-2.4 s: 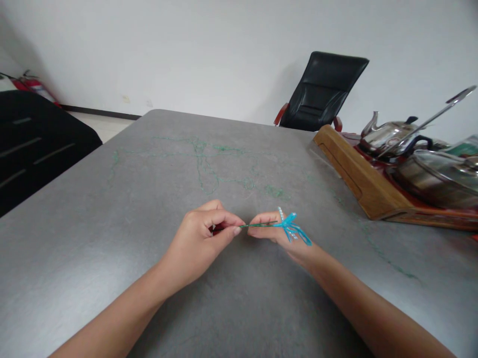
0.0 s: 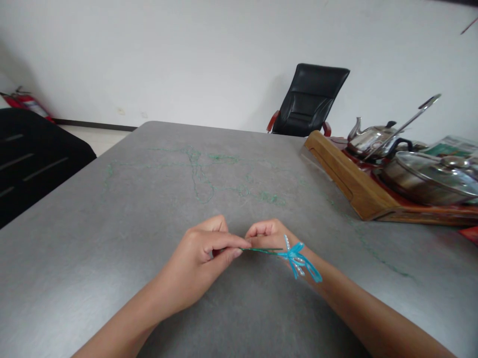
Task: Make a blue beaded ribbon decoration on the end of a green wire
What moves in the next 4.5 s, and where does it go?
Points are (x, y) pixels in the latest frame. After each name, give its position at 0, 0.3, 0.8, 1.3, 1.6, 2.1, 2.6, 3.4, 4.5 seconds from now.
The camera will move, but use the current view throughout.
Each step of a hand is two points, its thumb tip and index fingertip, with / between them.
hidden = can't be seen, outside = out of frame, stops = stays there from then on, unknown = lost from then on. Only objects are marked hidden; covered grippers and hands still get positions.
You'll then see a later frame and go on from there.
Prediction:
green wire stem with blue beaded ribbon: (288, 255) (257, 211) (252, 205) (256, 216) (245, 243) (278, 267) (282, 266) (253, 208) (245, 239)
thin green thread: hidden hidden (296, 253) (279, 249) (269, 247) (250, 242) (242, 240) (231, 237) hidden
left hand: (238, 246)/(254, 250) (224, 225)/(231, 225) (221, 222)/(228, 220) (221, 227)/(230, 227) (227, 243)/(241, 247) (234, 256)/(242, 266) (233, 248)/(242, 257) (217, 222)/(224, 222) (222, 238)/(234, 241)
right hand: (243, 243)/(246, 248) (251, 252)/(254, 262) (284, 259)/(281, 230) (256, 247)/(247, 248) (261, 243)/(252, 249) (255, 229)/(253, 236) (244, 232)/(247, 237) (240, 249)/(233, 259) (261, 239)/(254, 250)

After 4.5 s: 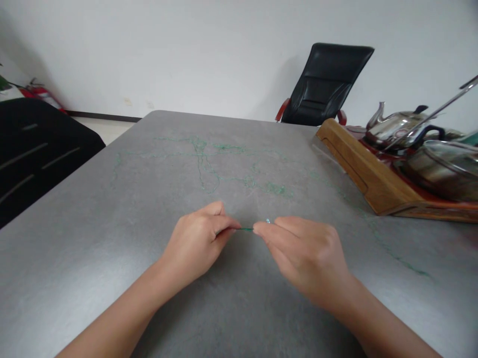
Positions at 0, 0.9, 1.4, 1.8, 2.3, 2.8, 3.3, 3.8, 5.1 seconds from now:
green wire stem with blue beaded ribbon: (251, 229) (287, 264) (276, 210) (264, 201) (270, 218) (276, 247) (293, 264) (276, 208) (266, 222)
thin green thread: hidden (254, 234) (246, 230) (239, 227) (252, 231) (266, 236) (280, 241) (278, 249) hidden
left hand: (228, 227)/(240, 231) (241, 243)/(252, 252) (233, 218)/(239, 218) (229, 214)/(235, 214) (229, 220)/(239, 221) (236, 234)/(247, 239) (244, 240)/(255, 251) (234, 219)/(241, 217) (230, 224)/(242, 226)
right hand: (269, 230)/(261, 241) (257, 220)/(257, 229) (246, 229)/(249, 234) (248, 241)/(249, 258) (261, 242)/(254, 254) (265, 222)/(261, 233) (257, 219)/(260, 228) (248, 229)/(252, 236) (264, 232)/(259, 239)

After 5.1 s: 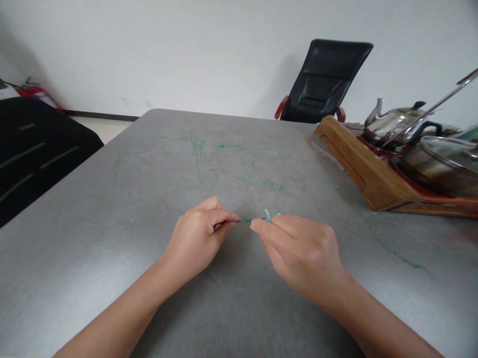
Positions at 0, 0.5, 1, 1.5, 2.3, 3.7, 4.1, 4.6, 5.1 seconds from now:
green wire stem with blue beaded ribbon: (264, 218) (276, 250) (291, 253) (264, 197) (265, 219) (269, 206) (260, 199) (266, 219) (268, 246)
thin green thread: hidden hidden (273, 236) hidden hidden (266, 247) hidden hidden hidden
left hand: (229, 221)/(240, 222) (237, 234)/(247, 241) (241, 233)/(250, 240) (228, 212)/(234, 211) (228, 221)/(240, 223) (233, 215)/(236, 218) (229, 213)/(233, 213) (227, 221)/(240, 222) (232, 233)/(243, 238)
right hand: (261, 227)/(257, 234) (262, 218)/(258, 229) (251, 220)/(256, 226) (244, 233)/(248, 243) (262, 230)/(260, 245) (244, 227)/(249, 232) (241, 240)/(246, 255) (257, 233)/(251, 245) (260, 220)/(257, 234)

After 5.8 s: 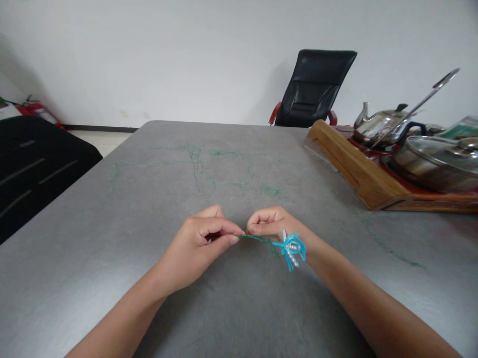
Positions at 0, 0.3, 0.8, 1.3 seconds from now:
green wire stem with blue beaded ribbon: (283, 245) (268, 218) (258, 209) (259, 208)
left hand: (235, 235)/(244, 238) (231, 224)/(239, 224) (234, 227)/(239, 226) (239, 230)/(243, 227)
right hand: (246, 231)/(253, 237) (245, 232)/(250, 241) (250, 216)/(249, 213) (251, 215)/(250, 212)

